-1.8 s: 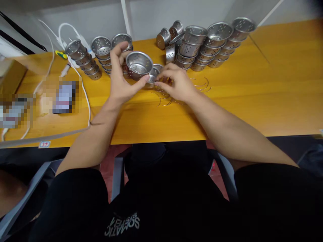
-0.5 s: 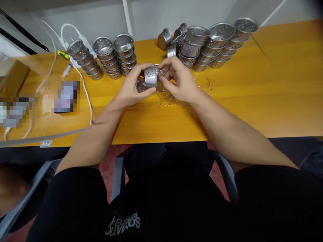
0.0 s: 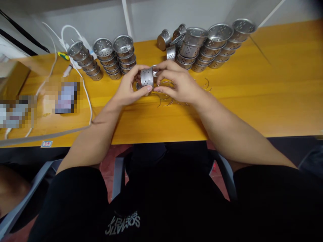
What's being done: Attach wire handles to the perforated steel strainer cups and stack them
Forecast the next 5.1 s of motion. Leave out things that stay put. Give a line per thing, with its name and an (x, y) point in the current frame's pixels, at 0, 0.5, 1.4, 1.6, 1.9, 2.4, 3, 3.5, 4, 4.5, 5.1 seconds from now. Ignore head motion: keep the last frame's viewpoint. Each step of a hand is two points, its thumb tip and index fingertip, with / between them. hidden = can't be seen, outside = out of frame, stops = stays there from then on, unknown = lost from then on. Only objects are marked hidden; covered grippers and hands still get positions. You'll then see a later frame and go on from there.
perforated steel strainer cup: (143, 89) (143, 89) (143, 89) (146, 93) (146, 93) (144, 87) (148, 84) stops
perforated steel strainer cup: (156, 70) (156, 70) (156, 70) (156, 70) (156, 70) (159, 75) (158, 64) (152, 77) (149, 78) (148, 80) (143, 65)
left hand: (154, 89)/(153, 67) (143, 84)/(142, 78) (150, 93)/(144, 73) (149, 95)/(144, 76) (149, 96)/(145, 78) (147, 88)/(142, 69) (154, 88)/(146, 60) (154, 92)/(155, 61) (154, 90)/(150, 67) (153, 91)/(153, 70) (149, 76)/(140, 50)
right hand: (150, 93)/(151, 86) (152, 90)/(155, 86) (152, 93)/(148, 81) (150, 96)/(146, 86) (151, 97)/(145, 88) (156, 86)/(156, 82) (157, 80)/(160, 76) (152, 93)/(149, 83) (153, 88)/(150, 77) (153, 97)/(156, 91) (160, 94)/(165, 88)

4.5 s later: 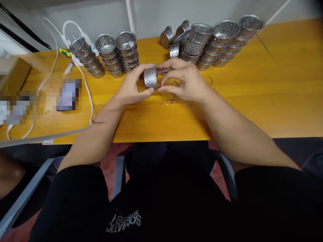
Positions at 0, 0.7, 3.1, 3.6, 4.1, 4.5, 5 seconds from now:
perforated steel strainer cup: (150, 78) (145, 63) (151, 72) stops
perforated steel strainer cup: (183, 30) (183, 30) (183, 30) (174, 22) (150, 0) (144, 65) (151, 70)
left hand: (155, 90)/(155, 67) (151, 74)/(142, 47) (153, 84)/(149, 70) (154, 83)/(148, 69) (154, 83)/(137, 54) (153, 82)/(141, 51) (157, 85)/(155, 58)
right hand: (155, 95)/(158, 90) (162, 93)/(167, 87) unknown

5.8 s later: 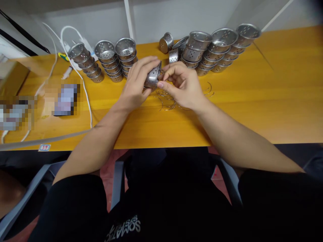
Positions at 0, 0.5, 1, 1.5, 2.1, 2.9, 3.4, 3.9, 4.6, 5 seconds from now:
perforated steel strainer cup: (150, 83) (150, 83) (150, 82) (151, 81) (149, 69) stops
perforated steel strainer cup: hidden (150, 89) (150, 88) (151, 87) (150, 75) stops
perforated steel strainer cup: (151, 76) (151, 76) (149, 76) (150, 76) (149, 63) stops
perforated steel strainer cup: (153, 75) (143, 64) (149, 67) (150, 69) (148, 55) stops
perforated steel strainer cup: (166, 43) (166, 43) (166, 43) (166, 43) (166, 43) (166, 43) (163, 46) (161, 60) (157, 84) (154, 83)
left hand: (152, 86)/(158, 63) (148, 78)/(135, 50) (151, 78)/(144, 61) (156, 75)/(147, 63) (148, 84)/(146, 85) (151, 92)/(151, 89) (152, 95)/(153, 92) (153, 89)/(155, 83) (162, 96)/(157, 76) (157, 97)/(155, 73)
right hand: (157, 88)/(160, 83) (162, 82)/(168, 75) (156, 89)/(154, 65) (151, 93)/(149, 69) (153, 96)/(152, 91) (164, 22)/outside (161, 54)/(167, 46) unknown

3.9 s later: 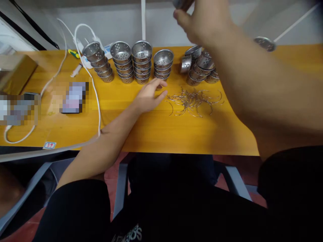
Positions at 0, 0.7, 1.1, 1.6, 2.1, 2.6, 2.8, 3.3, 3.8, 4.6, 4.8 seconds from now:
perforated steel strainer cup: (164, 58) (164, 58) (164, 58) (164, 58) (164, 58) (164, 58) (164, 58) (161, 61) (163, 61) (161, 63) (158, 63)
perforated steel strainer cup: (174, 64) (170, 88) (167, 86) (167, 87) (162, 89) (178, 72) (176, 38) (164, 50) (167, 48) (164, 50) (161, 51)
left hand: (163, 92)/(166, 86) (173, 100)/(169, 79) (168, 100)/(168, 77) (170, 101)/(168, 78) (165, 99)/(161, 83) (168, 98)/(164, 81) (162, 97)/(162, 84) (160, 96)/(161, 86) (160, 96)/(160, 87) (157, 95)/(161, 86) (157, 95)/(161, 87)

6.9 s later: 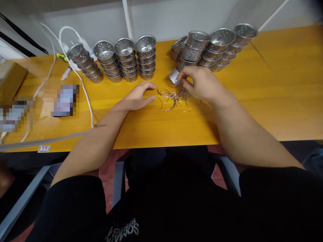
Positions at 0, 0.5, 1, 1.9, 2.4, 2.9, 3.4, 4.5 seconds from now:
perforated steel strainer cup: (175, 77) (176, 84) (152, 83) (153, 85) (151, 85) (153, 86) (152, 85) (157, 80)
left hand: (153, 99)/(156, 89) (155, 104)/(160, 95) (159, 99)/(153, 65) (159, 100)/(156, 75) (156, 103)/(153, 74) (159, 103)/(156, 76) (157, 99)/(152, 76) (157, 95)/(154, 75)
right hand: (177, 85)/(179, 83) (171, 87)/(176, 83) (158, 95)/(152, 91) (157, 93)/(150, 84) (154, 93)/(157, 90) (153, 97)/(159, 93) (155, 89)/(160, 85) (158, 93)/(159, 91)

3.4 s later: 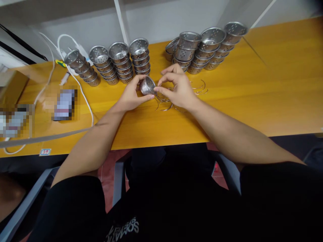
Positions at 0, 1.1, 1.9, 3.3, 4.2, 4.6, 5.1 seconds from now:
perforated steel strainer cup: (147, 86) (153, 82) (158, 72) stops
perforated steel strainer cup: (173, 46) (173, 46) (173, 46) hidden (145, 85) stops
left hand: (153, 100)/(148, 77) (153, 96)/(149, 77) (149, 94)/(148, 80) (149, 95)/(149, 83) (157, 97)/(148, 75) (154, 97)/(146, 78) (152, 101)/(147, 79)
right hand: (150, 90)/(156, 86) (153, 93)/(155, 91) (157, 83)/(155, 77) unknown

